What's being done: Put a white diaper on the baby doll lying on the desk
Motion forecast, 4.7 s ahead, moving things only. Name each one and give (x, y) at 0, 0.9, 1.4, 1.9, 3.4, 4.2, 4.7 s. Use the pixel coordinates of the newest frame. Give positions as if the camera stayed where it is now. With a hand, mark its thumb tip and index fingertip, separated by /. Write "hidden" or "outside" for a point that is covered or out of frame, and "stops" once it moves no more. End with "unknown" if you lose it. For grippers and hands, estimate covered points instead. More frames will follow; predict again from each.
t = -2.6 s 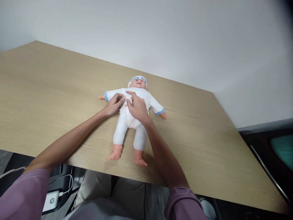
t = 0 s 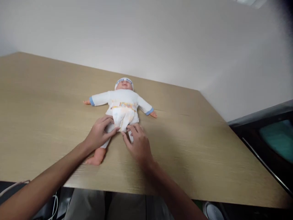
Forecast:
baby doll in white outfit: (123, 106) (125, 108) (125, 107) (127, 108) (125, 110) (126, 110) outside
white diaper with orange waistband: (123, 117) (125, 119) (124, 119) (128, 120) (125, 123) (127, 120) hidden
left hand: (119, 128)/(115, 127) (118, 127)/(114, 126) (119, 128)/(112, 121) (121, 130)/(116, 125) (120, 122)/(115, 125) (111, 106)/(105, 100) outside
right hand: (124, 133)/(124, 131) (124, 133)/(125, 130) (125, 132)/(126, 127) (121, 136)/(124, 129) (130, 128)/(132, 128) (141, 105)/(142, 103) outside

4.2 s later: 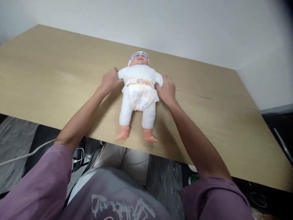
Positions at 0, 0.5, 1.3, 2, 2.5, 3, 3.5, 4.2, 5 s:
baby doll in white outfit: (140, 86) (140, 208) (125, 183) (127, 187) (125, 172) (122, 191) (119, 188) (117, 183) (134, 164)
white diaper with orange waistband: (140, 95) outside (138, 213) outside (146, 213) (150, 210) (153, 164) (153, 167) hidden
left hand: (125, 81)/(120, 74) (100, 207)/(100, 192) (130, 200)/(135, 186) outside (143, 189)/(144, 180) (142, 195)/(143, 184) (137, 205)/(142, 195) (115, 199)/(121, 189) (110, 160)/(108, 143)
right hand: (156, 81)/(157, 80) (163, 179)/(153, 166) (141, 177)/(138, 175) (149, 197)/(148, 208) (143, 203)/(147, 212) (145, 203)/(146, 203) (143, 164)/(144, 164) (121, 154)/(120, 149) (161, 154)/(161, 140)

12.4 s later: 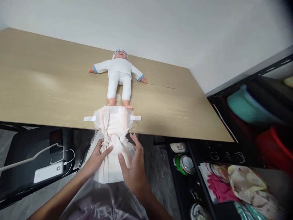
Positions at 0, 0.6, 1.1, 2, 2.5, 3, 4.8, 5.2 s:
baby doll in white outfit: (120, 73) (120, 73) (120, 72) (118, 61) (117, 59) (117, 68) (118, 72) (118, 79)
white diaper with orange waistband: (113, 142) (117, 126) (116, 124) (115, 106) (115, 94) (113, 93) (118, 77) (116, 85)
left hand: (113, 145)/(110, 141) (104, 115)/(109, 111) (117, 103)/(127, 104) (127, 66)/(129, 61) (125, 65)/(129, 59) (121, 89)/(127, 82) (115, 64)/(111, 71) (110, 71)/(108, 73)
right hand: (122, 152)/(131, 135) (106, 127)/(109, 114) (106, 128)/(109, 114) (107, 90)/(110, 83) (111, 80)/(112, 80) (126, 89)/(124, 78) (125, 70)/(126, 74) (127, 78)/(129, 77)

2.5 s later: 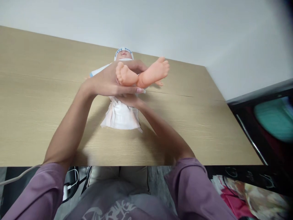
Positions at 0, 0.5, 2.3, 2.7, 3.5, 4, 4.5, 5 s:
baby doll in white outfit: (125, 73) (126, 86) (124, 82) (124, 94) (122, 99) stops
white diaper with orange waistband: (122, 112) (123, 126) (124, 92) (124, 106) (124, 111) (125, 112) stops
left hand: (143, 92)/(147, 81) (134, 121)/(141, 109) (120, 74)/(114, 81) (115, 85)/(111, 86) (138, 106)/(138, 95) stops
right hand: (116, 94)/(117, 92) (138, 114)/(135, 99) (133, 79)/(132, 82) (137, 93)/(138, 89) (140, 102)/(145, 106) (142, 102)/(145, 104) (142, 101)/(145, 105) (141, 96)/(144, 102)

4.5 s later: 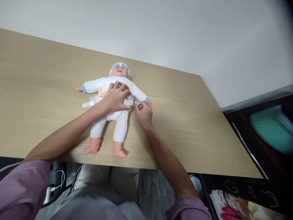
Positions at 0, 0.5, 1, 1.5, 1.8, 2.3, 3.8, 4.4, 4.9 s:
white diaper with orange waistband: (115, 111) (114, 111) (113, 110) (112, 105) (110, 105) (107, 107) (110, 108) stops
left hand: (131, 107)/(131, 96) (130, 106)/(131, 95) (129, 105)/(129, 93) (96, 92)/(95, 91) (94, 104)/(88, 104) (105, 90)/(96, 97) (108, 127)/(105, 127) (109, 117)/(105, 119) (109, 117)/(104, 116)
right hand: (135, 102)/(137, 107) (132, 96)/(135, 103) (127, 103)/(124, 95) (127, 106)/(125, 95) (117, 97)/(115, 93) (103, 98)/(102, 82) (114, 130)/(113, 130) (115, 119)/(115, 120) (114, 122)/(116, 118)

